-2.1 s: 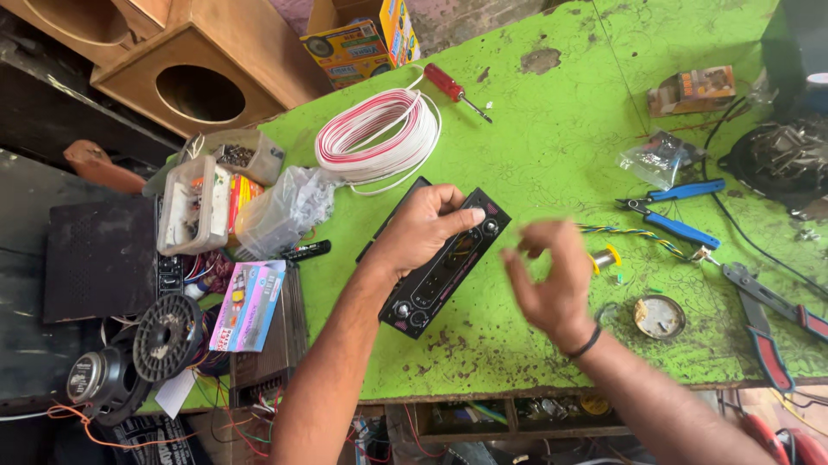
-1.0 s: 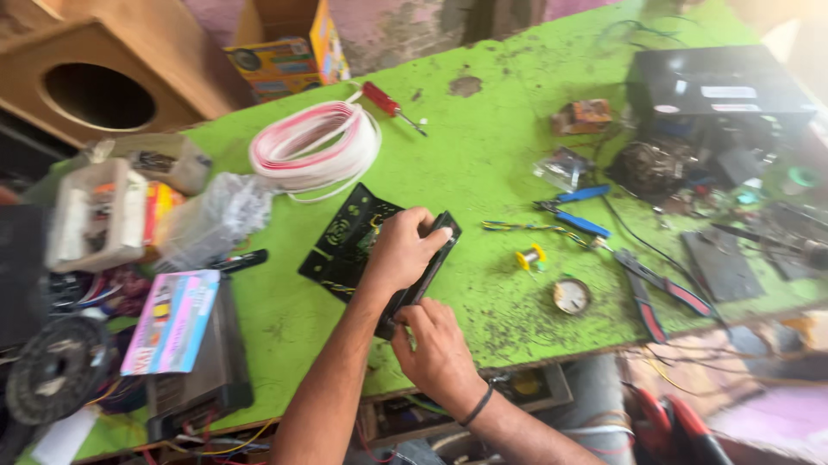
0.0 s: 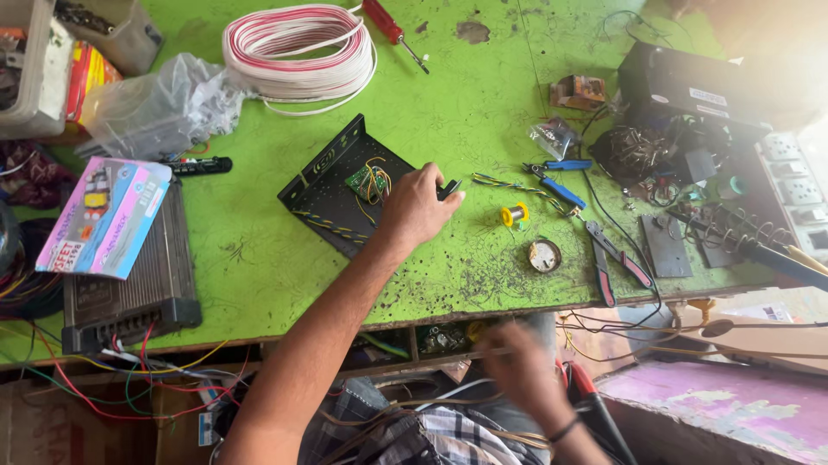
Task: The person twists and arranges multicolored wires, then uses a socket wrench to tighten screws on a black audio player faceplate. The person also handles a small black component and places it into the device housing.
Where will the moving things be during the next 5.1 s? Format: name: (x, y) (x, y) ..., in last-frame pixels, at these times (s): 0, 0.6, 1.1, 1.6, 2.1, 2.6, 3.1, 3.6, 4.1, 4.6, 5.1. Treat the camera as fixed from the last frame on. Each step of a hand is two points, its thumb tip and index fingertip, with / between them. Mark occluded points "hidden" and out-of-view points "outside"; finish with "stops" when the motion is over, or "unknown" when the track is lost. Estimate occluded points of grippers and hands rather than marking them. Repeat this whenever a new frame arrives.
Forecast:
black audio player housing with faceplate: (362, 191) (368, 193) (368, 193) (368, 193) (368, 193) (369, 202) (373, 209) stops
T-handle socket wrench: hidden hidden hidden hidden (467, 362) (560, 352) (507, 374) (495, 376) (496, 378) (495, 376) (505, 362)
wooden parts drawer: (414, 342) (410, 341) (402, 390) (405, 382) (407, 377) (408, 411) stops
left hand: (463, 195)/(437, 184) (371, 378)/(360, 369) (333, 394)/(323, 382) (361, 389)/(352, 372) (375, 376)/(367, 361) (406, 282)/(382, 242) (398, 289)/(381, 261) (406, 290)/(386, 263) (421, 299)/(385, 268) (415, 293)/(382, 269) (405, 291)/(383, 269)
right hand: (489, 346)/(496, 333) (445, 374)/(447, 358) (471, 368)/(476, 365) (446, 286)/(446, 262) (481, 395)/(478, 386) (654, 445)/(630, 418) outside/(598, 444) outside/(594, 444) outside/(594, 449) outside/(581, 446) (628, 429)/(580, 416)

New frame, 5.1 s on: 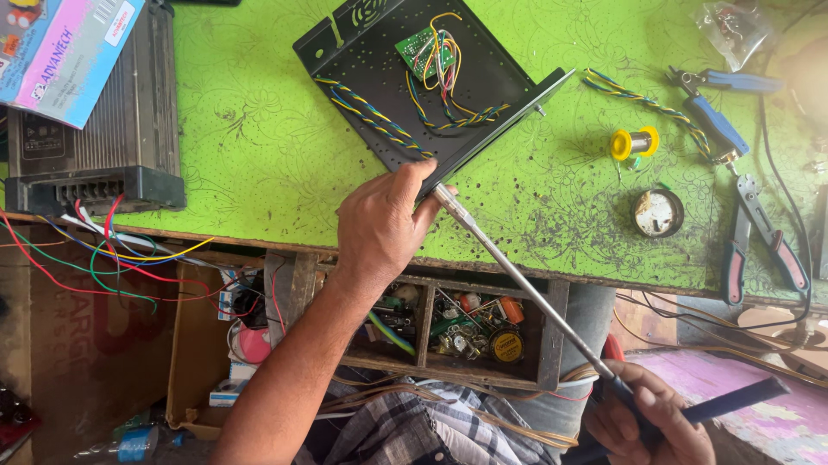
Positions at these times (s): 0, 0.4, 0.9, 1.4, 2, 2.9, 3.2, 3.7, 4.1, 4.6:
black audio player housing with faceplate: (430, 87) (429, 87) (425, 81) (385, 101) (381, 94) (401, 122) (401, 122) stops
T-handle socket wrench: (537, 297) (533, 300) (626, 306) (546, 188) (563, 152) (562, 123) stops
left hand: (448, 195)/(429, 164) (449, 195)/(429, 164) (441, 191)/(422, 163) (366, 200)/(340, 166) (444, 180)/(456, 117) (481, 114)/(487, 107) (491, 95)/(491, 106) (495, 88)/(496, 102) (492, 103)/(483, 105) (493, 105)/(484, 108)
right hand: (659, 396)/(606, 370) (617, 408)/(616, 376) (661, 428)/(656, 399) (520, 316)/(530, 252) (489, 240)/(528, 180) (490, 142)/(502, 92) stops

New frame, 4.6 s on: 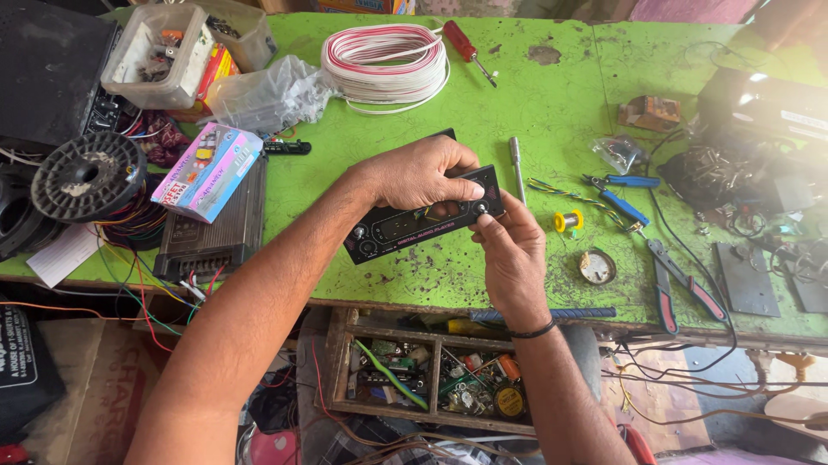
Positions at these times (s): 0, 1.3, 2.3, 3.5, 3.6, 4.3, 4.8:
black audio player housing with faceplate: (420, 209) (419, 212) (407, 194) (438, 200) stops
left hand: (479, 195)/(474, 198) (480, 199)/(480, 200) (435, 201)/(436, 198) (501, 191)/(499, 190) stops
right hand: (484, 220)/(490, 189) (492, 219)/(492, 198) (467, 218)/(466, 203) (514, 208)/(514, 187) stops

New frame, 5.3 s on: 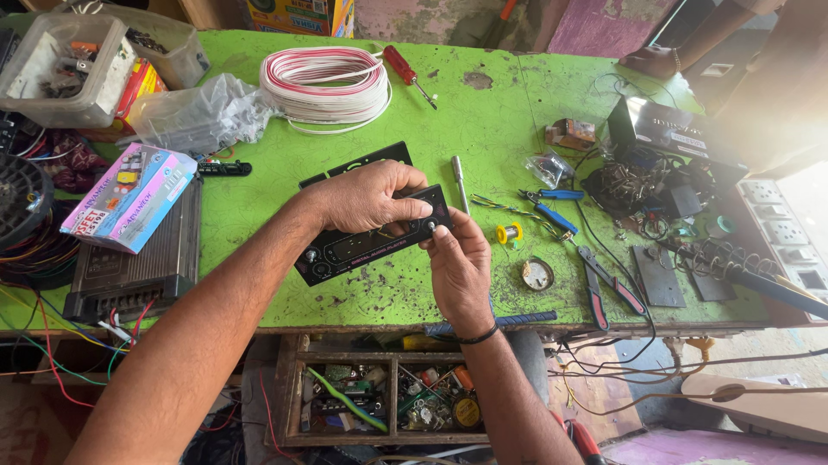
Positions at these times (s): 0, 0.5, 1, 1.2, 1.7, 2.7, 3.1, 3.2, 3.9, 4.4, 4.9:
black audio player housing with faceplate: (373, 226) (378, 227) (382, 236) (384, 234) (391, 229) (378, 233) (382, 233) (383, 231) (388, 223) stops
left hand: (428, 212)/(426, 212) (436, 218)/(431, 219) (442, 220)/(440, 217) (443, 218)/(441, 214) (451, 217)/(447, 209) (441, 222)/(438, 220) (443, 222)/(439, 222) (446, 221)/(441, 221) (453, 213)/(450, 214) stops
right hand: (443, 232)/(443, 209) (486, 273)/(497, 242) (454, 402)/(451, 396) (450, 400)/(450, 403) (459, 410)/(461, 411) (422, 435)/(421, 428) (453, 254)/(458, 236) (444, 250)/(448, 232) (444, 239)/(455, 224) stops

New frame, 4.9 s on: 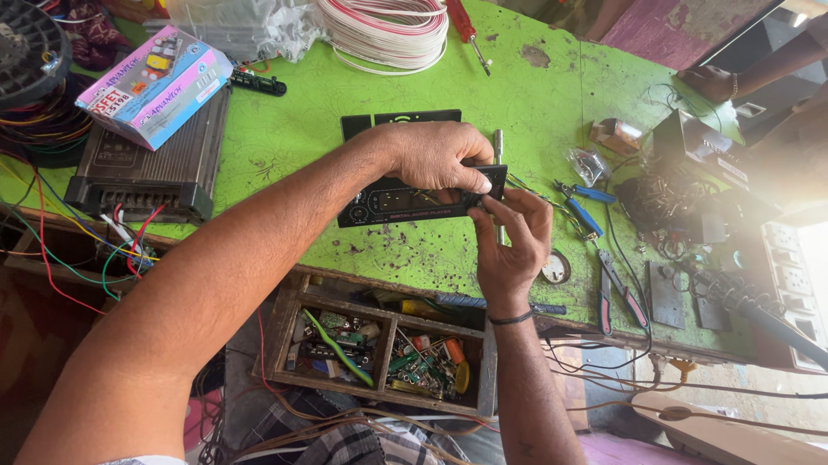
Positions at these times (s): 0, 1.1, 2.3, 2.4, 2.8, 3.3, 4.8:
black audio player housing with faceplate: (420, 181) (417, 181) (416, 183) (416, 184) (417, 188) (402, 188) (402, 198)
left hand: (488, 190)/(481, 190) (484, 184)/(481, 183) (482, 189)/(477, 189) (482, 189)/(477, 190) (483, 193)/(476, 192) (471, 241)/(464, 234) (348, 222)/(346, 213)
right hand: (471, 210)/(489, 203) (463, 216)/(486, 207) (464, 220)/(490, 200) (465, 219)/(484, 204) (474, 222)/(489, 216) (594, 276)/(597, 270) (452, 337)/(471, 303)

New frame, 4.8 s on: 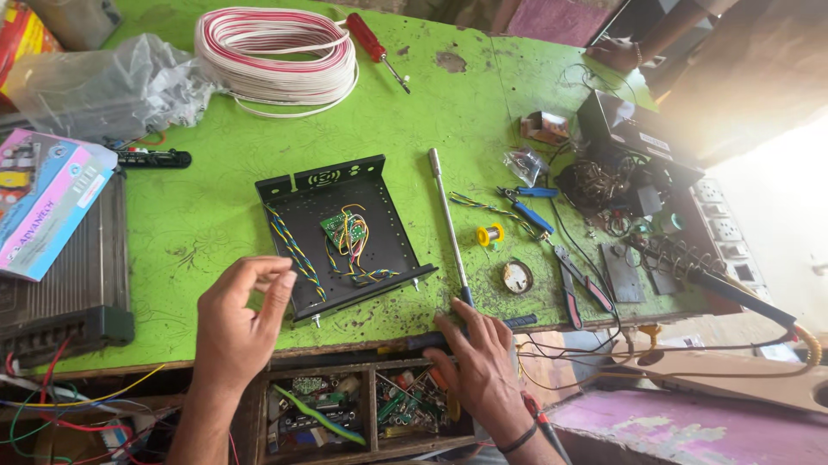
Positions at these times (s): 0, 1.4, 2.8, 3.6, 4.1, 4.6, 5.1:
black audio player housing with faceplate: (339, 239) (339, 239) (339, 239) (322, 227) (330, 227) stops
twisted multicolored wires with potentiometer: (498, 211) (278, 361) (272, 394) (338, 211) (340, 226) stops
left hand: (289, 275)/(285, 266) (396, 435)/(391, 371) (297, 402)/(270, 355) (377, 268)/(382, 261) (386, 289)/(396, 263) (390, 287)/(404, 263) (394, 285)/(413, 264)
right hand: (429, 358)/(440, 320) (435, 442)/(445, 402) (405, 425)/(402, 417) (413, 287)/(417, 281) (411, 289)/(412, 283) stops

